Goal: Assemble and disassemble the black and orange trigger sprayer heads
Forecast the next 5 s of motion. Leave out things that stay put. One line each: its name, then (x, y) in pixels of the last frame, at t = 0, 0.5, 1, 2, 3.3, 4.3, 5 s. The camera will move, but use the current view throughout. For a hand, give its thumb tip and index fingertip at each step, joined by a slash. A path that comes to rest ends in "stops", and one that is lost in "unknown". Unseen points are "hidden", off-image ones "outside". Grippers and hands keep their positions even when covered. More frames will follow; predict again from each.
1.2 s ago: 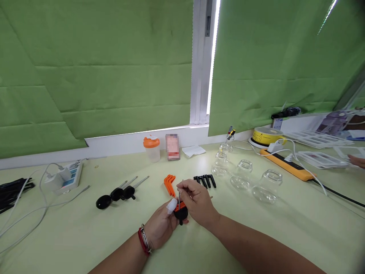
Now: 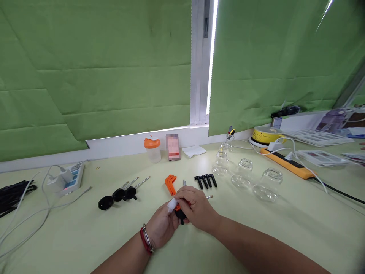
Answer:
black sprayer head with orange trigger and metal tube: (180, 214) (179, 214) (179, 214) (179, 207) (167, 195) (162, 192) (163, 194)
black plastic sprayer handle: (200, 182) (200, 182) (200, 182) (200, 182) (197, 182) (185, 195) (184, 196)
left hand: (181, 199)/(185, 206) (180, 199)/(184, 204) (181, 200)/(185, 205) (176, 200)/(186, 202) (171, 193)/(173, 189) (166, 190)/(167, 187) (174, 200)/(170, 190)
right hand: (182, 200)/(173, 202) (181, 201)/(173, 204) (181, 203)/(173, 204) (183, 209)/(171, 202) (201, 184)/(202, 187) (188, 195)/(186, 196) (188, 197)/(187, 199)

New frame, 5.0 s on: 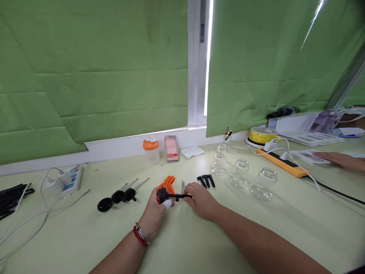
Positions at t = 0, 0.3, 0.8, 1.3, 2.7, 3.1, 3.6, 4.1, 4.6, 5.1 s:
black sprayer head with orange trigger and metal tube: (162, 195) (162, 195) (162, 195) (162, 195) (165, 188) (168, 189) (167, 190) (167, 191) (167, 192) (172, 205)
black plastic sprayer handle: (182, 196) (182, 197) (182, 197) (182, 197) (176, 210) (178, 211) (180, 216) (179, 217) (179, 218) hidden
left hand: (173, 200)/(169, 190) (173, 199)/(169, 190) (172, 199)/(169, 191) (172, 201)/(168, 192) (179, 211)/(165, 180) (184, 224)/(166, 179) (185, 227)/(171, 181) (186, 228)/(174, 182) (184, 222)/(176, 182) unknown
right hand: (186, 197)/(185, 199) (187, 198)/(182, 199) (187, 198)/(181, 199) (188, 199)/(182, 201) (174, 213)/(169, 201) (176, 212)/(172, 214) (176, 211)/(174, 216) (175, 211)/(172, 215) (175, 210)/(171, 213) (186, 187)/(186, 190)

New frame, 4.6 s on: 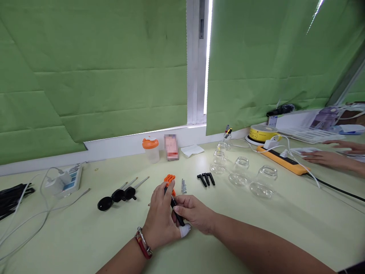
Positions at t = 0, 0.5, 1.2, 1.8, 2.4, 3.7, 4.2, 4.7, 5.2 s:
black sprayer head with orange trigger and metal tube: (167, 191) (171, 203) (178, 223) stops
tiny metal fastener: hidden hidden (186, 192) (184, 194) (180, 196) (177, 211) (178, 213) hidden hidden
right hand: (175, 209)/(171, 211) (186, 185)/(185, 189) (188, 193)/(188, 194) (191, 195)/(190, 197) (183, 196)/(179, 197) (179, 213)/(174, 219) (180, 216)/(178, 214) (177, 220)/(176, 218) (180, 220)/(176, 215)

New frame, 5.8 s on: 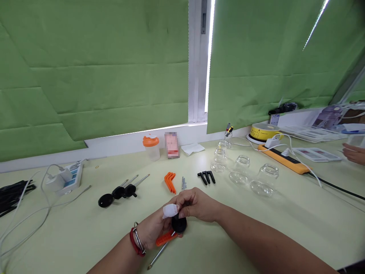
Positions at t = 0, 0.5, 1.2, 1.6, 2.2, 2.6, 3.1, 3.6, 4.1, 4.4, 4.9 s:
left hand: (179, 207)/(186, 213) (179, 207)/(183, 218) (179, 206)/(182, 219) (180, 206)/(190, 203) (178, 205)/(187, 212) (179, 204)/(186, 211) (178, 204)/(179, 220) (179, 203)/(180, 220) (179, 203)/(183, 216) stops

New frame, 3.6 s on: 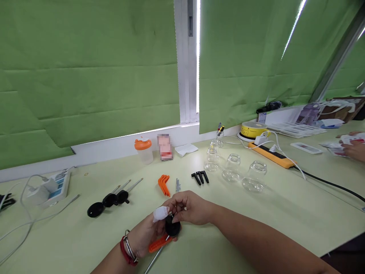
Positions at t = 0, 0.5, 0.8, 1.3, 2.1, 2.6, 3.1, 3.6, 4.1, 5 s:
left hand: (171, 207)/(173, 225) (171, 208)/(176, 220) (172, 209)/(178, 218) (172, 208)/(177, 220) (169, 206)/(177, 219) (169, 206)/(176, 215) (171, 208)/(178, 213) (168, 204)/(176, 216) (170, 205)/(179, 214) (171, 206)/(183, 213)

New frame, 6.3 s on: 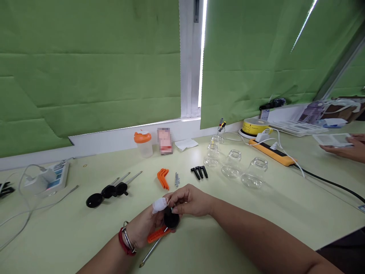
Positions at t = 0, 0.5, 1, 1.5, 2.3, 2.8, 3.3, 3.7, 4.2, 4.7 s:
black sprayer head with orange trigger and metal tube: (172, 218) (171, 219) (171, 219) (171, 218) (171, 218) (173, 216) (154, 187) (152, 183) (139, 179) (140, 178)
black plastic sprayer handle: hidden hidden hidden hidden hidden (158, 204) (139, 207) (151, 209) (150, 190) (150, 193)
left hand: (169, 199)/(179, 208) (168, 199)/(181, 207) (168, 199)/(180, 205) (168, 199)/(176, 208) (166, 197)/(180, 205) (161, 189)/(179, 199) (154, 189)/(156, 180) (156, 187)/(153, 178) (146, 183)/(137, 174) (145, 188)/(141, 175)
right hand: (176, 214)/(171, 211) (175, 215)/(172, 210) (175, 216)/(170, 210) (174, 215)/(173, 210) (174, 211)/(170, 209) (171, 212)/(161, 202) (172, 193)/(167, 190) (179, 180)/(178, 175) (178, 185)/(177, 177) (174, 201)/(165, 189)

